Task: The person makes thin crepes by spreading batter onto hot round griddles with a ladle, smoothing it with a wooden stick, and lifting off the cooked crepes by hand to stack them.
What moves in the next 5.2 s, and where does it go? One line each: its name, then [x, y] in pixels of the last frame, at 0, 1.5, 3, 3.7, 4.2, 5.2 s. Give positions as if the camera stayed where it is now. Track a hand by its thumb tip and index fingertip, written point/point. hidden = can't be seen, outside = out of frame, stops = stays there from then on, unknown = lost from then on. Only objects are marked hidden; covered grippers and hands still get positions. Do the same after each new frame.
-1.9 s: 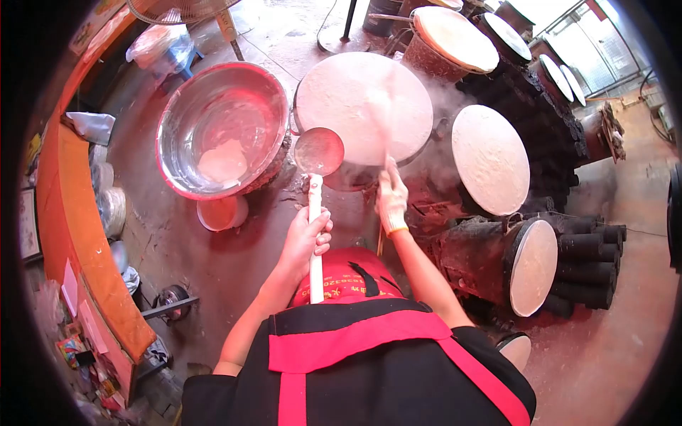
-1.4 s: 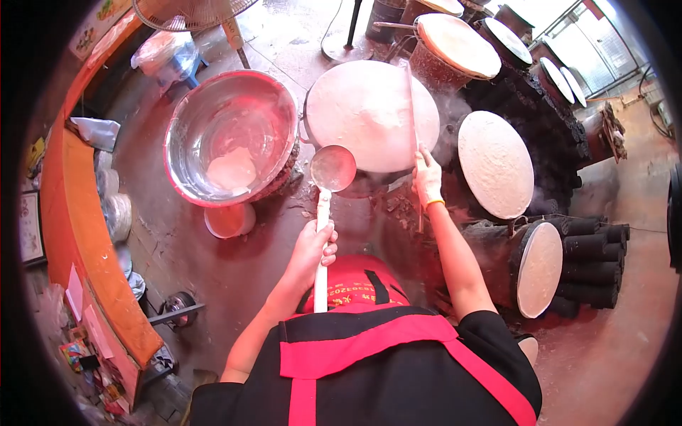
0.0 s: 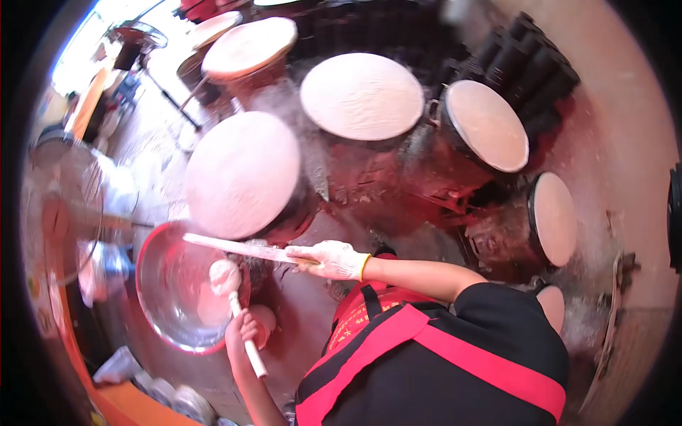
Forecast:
metal ladle with pale handle: [237, 309] [359, 123] [256, 132] [519, 125] [521, 125] [451, 145]
flat wooden spreading stick: [254, 250] [545, 42] [364, 49] [549, 173] [527, 171] [511, 170]
thin round crepe: [487, 125] [532, 97] [247, 51] stops
left hand: [239, 311]/[241, 314] [361, 125]/[368, 126] [266, 140]/[267, 138] [518, 128]/[516, 121] [514, 130]/[516, 130] [457, 151]/[453, 156]
right hand: [303, 270]/[289, 252] [530, 45]/[523, 44] [369, 70]/[366, 80] [553, 199]/[553, 186] [521, 187]/[525, 180] [509, 179]/[510, 175]

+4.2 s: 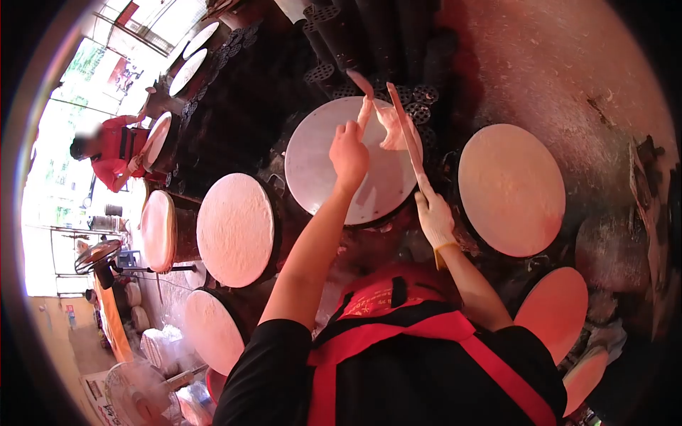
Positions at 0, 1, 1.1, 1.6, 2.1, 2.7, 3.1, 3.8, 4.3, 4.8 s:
metal ladle with pale handle: [361, 122] [280, 252] [273, 262] [290, 286] [330, 302] [330, 309] [326, 311] [315, 303] [272, 312] [253, 351]
flat wooden spreading stick: [417, 165] [388, 189] [371, 187] [398, 169] [397, 142] [365, 162] [378, 150] [416, 166] [365, 251] [297, 220]
left hand: [356, 139]/[359, 136] [288, 254]/[289, 262] [283, 264]/[286, 272] [300, 280]/[301, 285] [337, 291]/[343, 295] [337, 297]/[341, 295] [335, 301]/[339, 300] [326, 295]/[330, 295] [281, 314]/[285, 309] [264, 354]/[267, 348]
right hand: [419, 196]/[423, 178] [389, 206]/[395, 193] [368, 199]/[376, 185] [396, 182]/[399, 170] [400, 160]/[397, 152] [389, 166]/[380, 161] [390, 154]/[382, 152] [425, 175]/[421, 168] [371, 285]/[380, 261] [293, 228]/[297, 220]

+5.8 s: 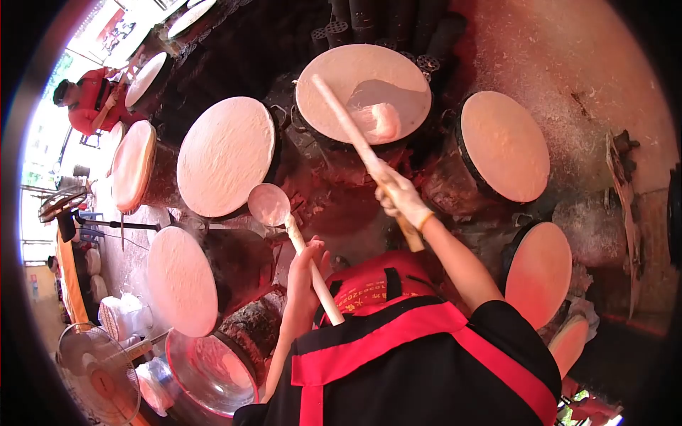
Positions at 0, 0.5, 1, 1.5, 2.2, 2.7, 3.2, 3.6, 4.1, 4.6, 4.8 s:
metal ladle with pale handle: [297, 243] [337, 209] [332, 207] [319, 208] [320, 209] [333, 144] [334, 149] [265, 218] [211, 225] [294, 204] [360, 225]
flat wooden spreading stick: [368, 158] [421, 133] [413, 109] [421, 137] [412, 125] [418, 156] [405, 155] [363, 163] [293, 129] [431, 164] [507, 226]
left hand: [314, 246]/[316, 241] [356, 213]/[355, 209] [350, 209]/[352, 207] [334, 216]/[332, 213] [335, 214]/[333, 213] [342, 141]/[338, 146] [335, 139]/[343, 139] [270, 219]/[276, 215] [217, 229]/[219, 224] [295, 206]/[306, 206] [359, 226]/[369, 229]
right hand: [381, 176]/[378, 164] [441, 151]/[431, 146] [419, 123]/[417, 112] [416, 143]/[420, 135] [411, 129]/[413, 122] [420, 179]/[421, 165] [416, 176]/[415, 159] [389, 196]/[390, 177] [290, 124]/[293, 130] [428, 222]/[430, 226] [503, 266]/[503, 271]

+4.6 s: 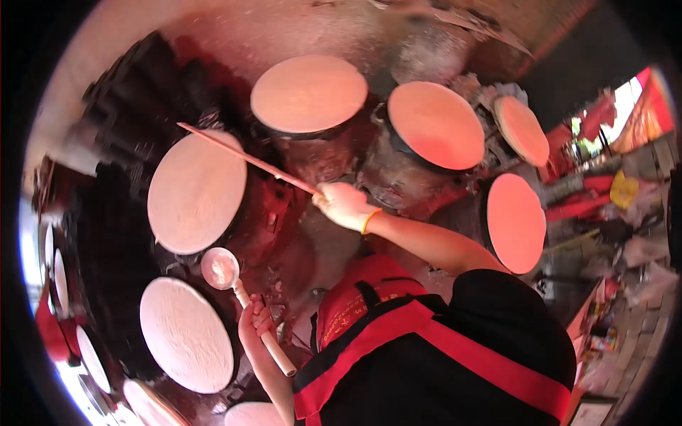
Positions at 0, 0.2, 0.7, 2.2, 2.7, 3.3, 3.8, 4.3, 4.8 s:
metal ladle with pale handle: [245, 304] [288, 259] [356, 165] [456, 233] outside outside [410, 423] outside outside
flat wooden spreading stick: [272, 170] [365, 130] [377, 95] [538, 137] outside outside outside outside outside
thin round crepe: [435, 125] [435, 125] [437, 122] [520, 129] stops
left hand: [247, 303]/[253, 294] [290, 260]/[296, 252] [356, 166]/[362, 162] [461, 249]/[463, 237] [418, 424]/[420, 425] outside [413, 425]/[411, 425] outside outside
right hand: [318, 199]/[323, 199] [398, 151]/[404, 153] [393, 115]/[400, 105] [526, 140]/[524, 145] outside/[408, 425] outside outside outside outside

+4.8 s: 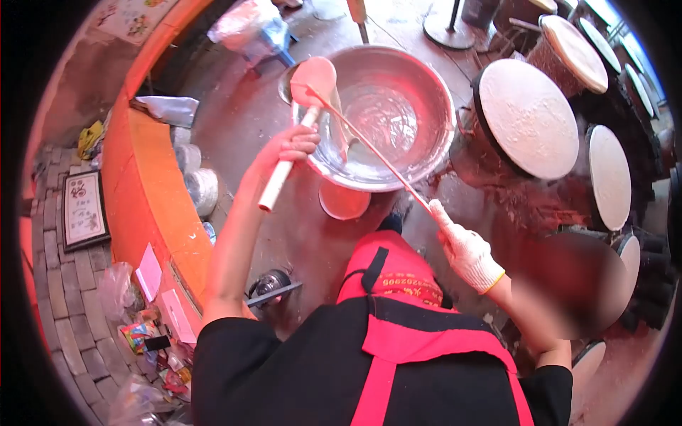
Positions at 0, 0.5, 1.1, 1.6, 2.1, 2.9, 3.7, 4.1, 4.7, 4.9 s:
metal ladle with pale handle: [304, 126] [236, 67] outside [337, 38] [581, 313] outside [551, 415] [568, 398] [559, 393] [557, 390]
flat wooden spreading stick: [405, 186] [408, 106] [440, 60] [513, 92] [518, 371] outside outside outside outside outside
left hand: [307, 128]/[314, 128] [251, 48]/[247, 53] outside [349, 34]/[345, 37] [574, 316]/[576, 312] outside [547, 415]/[549, 412] [562, 400]/[562, 396] [551, 396]/[551, 394] [549, 393]/[548, 392]
right hand: [445, 242]/[437, 206] [476, 198]/[468, 159] [508, 167]/[501, 125] [517, 198]/[537, 172] [479, 376]/[493, 380] outside outside outside outside outside

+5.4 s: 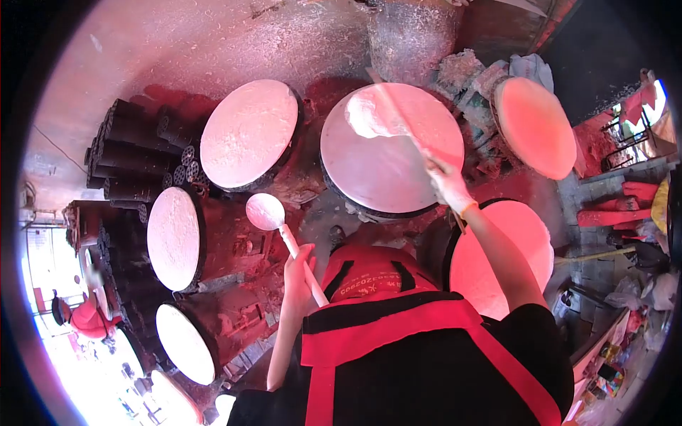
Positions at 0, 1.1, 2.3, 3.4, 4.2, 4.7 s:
metal ladle with pale handle: [289, 243] [282, 258] [212, 272] [280, 264] [300, 249] [308, 244]
flat wooden spreading stick: [420, 149] [423, 186] [319, 193] [398, 224] [443, 209] [411, 209]
left hand: [305, 248]/[307, 245] [298, 266]/[301, 264] [220, 280]/[228, 275] [293, 277]/[298, 272] [305, 259]/[311, 259] [311, 252]/[316, 255]
right hand: [429, 166]/[426, 157] [461, 210]/[449, 197] [314, 201]/[322, 193] [403, 256]/[401, 244] [434, 216]/[443, 203] [405, 224]/[408, 213]

